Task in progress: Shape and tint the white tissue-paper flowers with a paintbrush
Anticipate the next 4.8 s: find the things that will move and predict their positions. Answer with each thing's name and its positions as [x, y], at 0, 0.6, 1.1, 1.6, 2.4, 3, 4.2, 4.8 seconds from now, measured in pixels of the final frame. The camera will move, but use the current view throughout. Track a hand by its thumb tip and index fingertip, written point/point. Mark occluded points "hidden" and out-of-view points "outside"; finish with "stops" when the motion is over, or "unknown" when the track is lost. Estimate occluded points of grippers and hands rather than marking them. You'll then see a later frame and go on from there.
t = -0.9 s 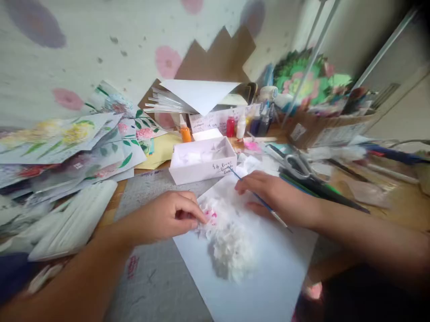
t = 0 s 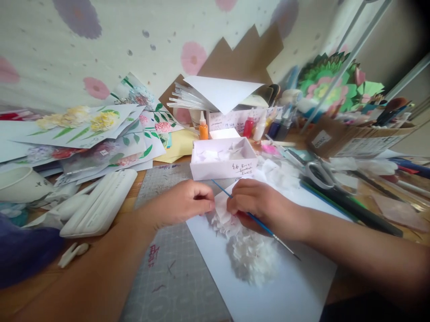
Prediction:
thin blue paintbrush: [257, 221] [252, 176] [222, 187] [273, 188] [302, 218] [269, 224] [309, 169] [283, 195]
left hand: [215, 209]/[212, 215] [221, 211]/[216, 212] [221, 208]/[215, 215] [224, 227]/[230, 215] [219, 225]/[226, 224] [218, 223]/[223, 224] [223, 217]/[225, 213] [221, 231]/[228, 225]
right hand: [240, 213]/[233, 221] [233, 188]/[231, 200] [213, 208]/[224, 215] [254, 198]/[250, 210] [285, 220]/[271, 219] [249, 215]/[235, 215] [282, 173]/[275, 181] [273, 191]/[270, 193]

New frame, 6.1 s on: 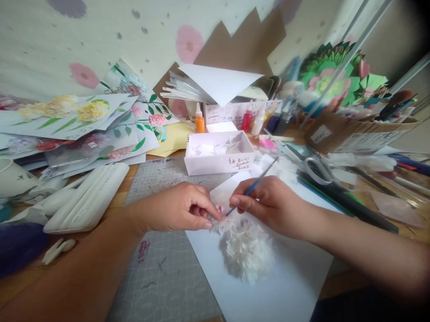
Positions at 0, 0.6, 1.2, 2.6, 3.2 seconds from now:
thin blue paintbrush: [253, 187] [289, 193] [258, 211] [282, 196] [253, 220]
left hand: [210, 227]/[223, 221] [214, 228]/[228, 209] [209, 237]/[224, 224] [212, 232]/[229, 211] [206, 241]/[230, 226]
right hand: [229, 200]/[234, 212] [262, 183]/[248, 181] [238, 208]/[222, 212] [265, 204]/[255, 197] [237, 212]/[230, 218]

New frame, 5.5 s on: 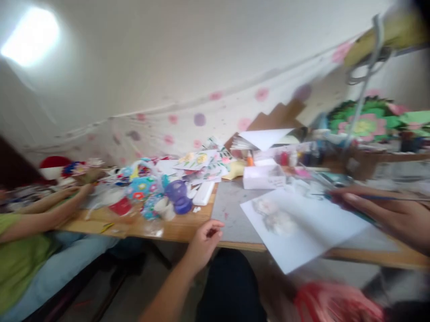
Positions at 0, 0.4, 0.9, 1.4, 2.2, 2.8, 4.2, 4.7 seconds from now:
thin blue paintbrush: [376, 198] [336, 191] [313, 215] [307, 211] [291, 190] [285, 189] [304, 198] [311, 196]
left hand: [222, 234]/[225, 228] [262, 200]/[268, 197] [266, 209]/[269, 206] [266, 207]/[270, 206] [264, 204]/[265, 209] [263, 204]/[266, 208] stops
right hand: [346, 197]/[333, 195] [320, 194]/[317, 199] [304, 211]/[303, 216] [301, 211]/[297, 212] [281, 196]/[271, 186] [272, 190]/[274, 198] [289, 199]/[287, 202] [304, 200]/[300, 196]

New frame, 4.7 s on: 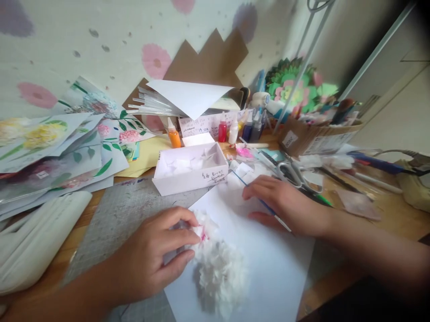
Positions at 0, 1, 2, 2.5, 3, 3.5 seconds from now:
thin blue paintbrush: [263, 202] [256, 204] [276, 217] [302, 216] [328, 215] hidden
right hand: [253, 211]/[247, 203] [233, 211]/[219, 211] [242, 247]/[251, 250] unknown

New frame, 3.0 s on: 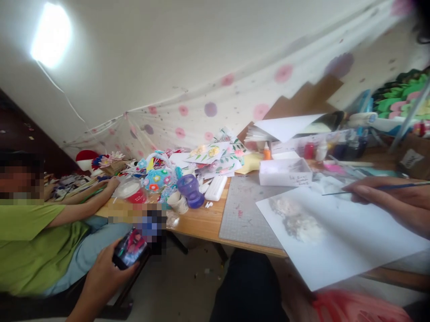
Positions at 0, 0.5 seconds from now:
thin blue paintbrush: [380, 188] [420, 193]
black smartphone: [134, 245] [241, 176]
left hand: [137, 257]/[125, 237] [240, 190]/[228, 178]
right hand: [358, 191]/[353, 199] [382, 192]/[374, 202]

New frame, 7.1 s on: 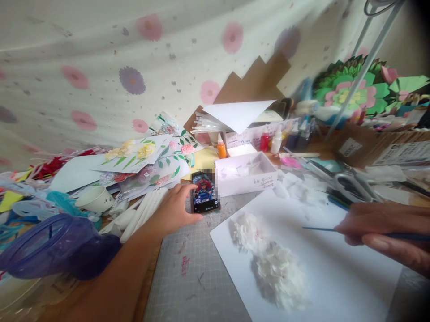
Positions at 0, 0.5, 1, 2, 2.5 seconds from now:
thin blue paintbrush: hidden hidden [375, 233] [323, 222] [347, 193]
left hand: [200, 215]/[197, 188] [195, 215]/[194, 189] [183, 193]/[189, 187] [245, 221]/[258, 219] [251, 256]/[265, 238]

